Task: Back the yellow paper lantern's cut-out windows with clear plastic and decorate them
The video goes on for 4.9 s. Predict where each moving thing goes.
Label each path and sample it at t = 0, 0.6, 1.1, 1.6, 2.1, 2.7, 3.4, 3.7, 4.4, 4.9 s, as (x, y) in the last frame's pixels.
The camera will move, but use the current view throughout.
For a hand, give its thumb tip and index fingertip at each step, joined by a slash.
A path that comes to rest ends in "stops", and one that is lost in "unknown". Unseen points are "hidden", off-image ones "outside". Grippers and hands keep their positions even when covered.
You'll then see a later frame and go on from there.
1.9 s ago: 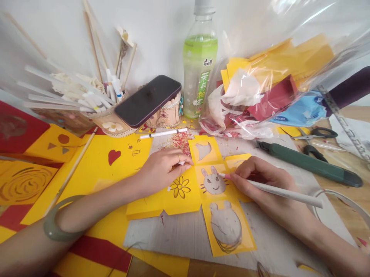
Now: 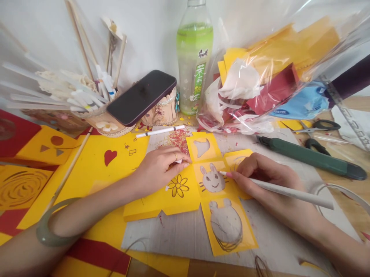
white marker with pink tip: (272, 188) (279, 191) (283, 192) (284, 193) (285, 193) (289, 195) (294, 194) (299, 190) (266, 204) (264, 204)
right hand: (232, 173)/(248, 184) (234, 174)/(252, 185) (235, 175)/(255, 187) (239, 176)/(259, 188) (239, 176)/(262, 189) (242, 179)/(262, 193) (241, 178)/(265, 191) (249, 172)/(271, 187) (233, 195)/(251, 205) (233, 194)/(251, 205)

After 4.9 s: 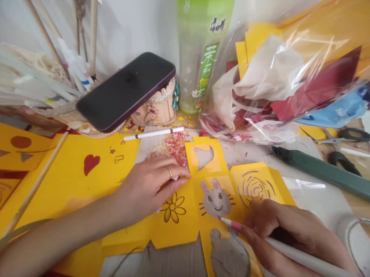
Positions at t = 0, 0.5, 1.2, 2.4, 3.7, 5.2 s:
white marker with pink tip: (286, 251) (289, 248) (299, 243) (323, 251) (360, 188) hidden
left hand: (184, 177)/(189, 178) (184, 177)/(190, 179) (182, 177)/(190, 177) (184, 177)/(190, 177) (187, 176)/(171, 168) unknown
right hand: (241, 226)/(266, 247) (245, 221)/(277, 246) (254, 214)/(286, 242) (250, 211)/(279, 238) (334, 169)/(299, 163) unknown

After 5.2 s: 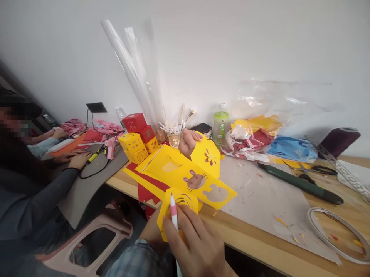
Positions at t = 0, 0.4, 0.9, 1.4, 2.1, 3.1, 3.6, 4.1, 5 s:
yellow paper lantern template with cut-outs: (195, 181) (196, 175) (197, 172) (234, 180) (239, 187) (239, 190) (239, 185) (224, 163) (221, 180)
white marker with pink tip: (176, 231) (174, 222) (182, 222) (315, 199) hidden (295, 212) (348, 230) (345, 249) (253, 220)
left hand: (181, 221)/(181, 205) (186, 212)/(187, 194) (189, 196)/(193, 185) (215, 147)/(210, 154) (222, 204)/(225, 204) (229, 225)/(228, 210) (236, 230)/(227, 206) (228, 197)/(238, 204) (214, 212)/(222, 208)
right hand: (174, 230)/(165, 216) (172, 214)/(165, 205) (180, 210)/(172, 203) (286, 182)/(288, 180) unknown

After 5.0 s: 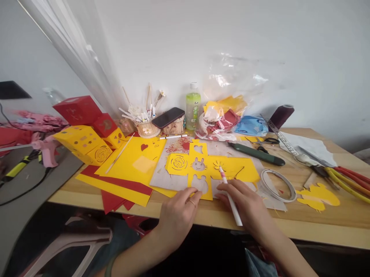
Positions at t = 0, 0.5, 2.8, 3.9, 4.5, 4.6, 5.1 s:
yellow paper lantern template with cut-outs: (199, 165) (197, 164) (204, 159) (196, 160) (198, 156) stops
white marker with pink tip: (230, 197) (211, 197) (298, 139) (270, 146) (293, 134) (297, 137) (240, 148)
left hand: (195, 200)/(202, 193) (196, 197)/(197, 192) (201, 200)/(209, 189) (193, 196)/(200, 188) (199, 190)/(205, 183) (199, 189)/(204, 182) (200, 186)/(200, 182)
right hand: (221, 193)/(218, 193) (204, 196)/(203, 194) (292, 137)/(287, 154) (252, 145)/(253, 143) (275, 138)/(272, 136) (309, 122)/(296, 125) (224, 141)/(221, 154)

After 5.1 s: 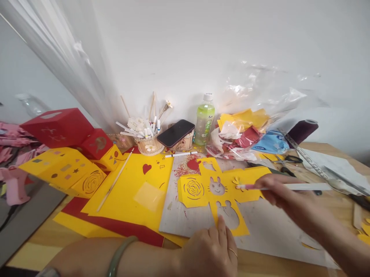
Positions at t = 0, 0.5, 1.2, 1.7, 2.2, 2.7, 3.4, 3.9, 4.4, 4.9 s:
white marker with pink tip: (283, 187) (244, 192) (219, 190) (218, 194) (219, 195) (219, 195) (223, 196) (222, 196) (227, 194) (229, 189)
left hand: (231, 238)/(228, 230) (234, 233)/(229, 230) (201, 217)/(199, 205) (203, 214)/(200, 206) (201, 214)/(198, 205) (202, 215)/(198, 206) stops
right hand: (259, 175)/(251, 189) (223, 184)/(231, 196) (200, 187)/(212, 191) (199, 188)/(210, 196) (200, 189)/(210, 196) (200, 190)/(211, 197) (202, 191)/(213, 197) (203, 193)/(214, 197) (205, 191)/(218, 194) (208, 185)/(219, 190)

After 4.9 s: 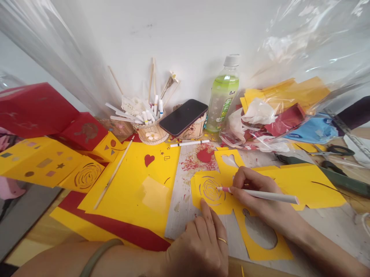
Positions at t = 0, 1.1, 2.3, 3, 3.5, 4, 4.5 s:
white marker with pink tip: (258, 194) (259, 200) (244, 195) (244, 201) (244, 199) (248, 189) (246, 189)
right hand: (227, 186)/(242, 194) (227, 190)/(244, 199) (218, 188)/(230, 195) (217, 191)/(228, 200) (218, 189)/(229, 198) (223, 180)/(234, 187) (221, 184)/(233, 190)

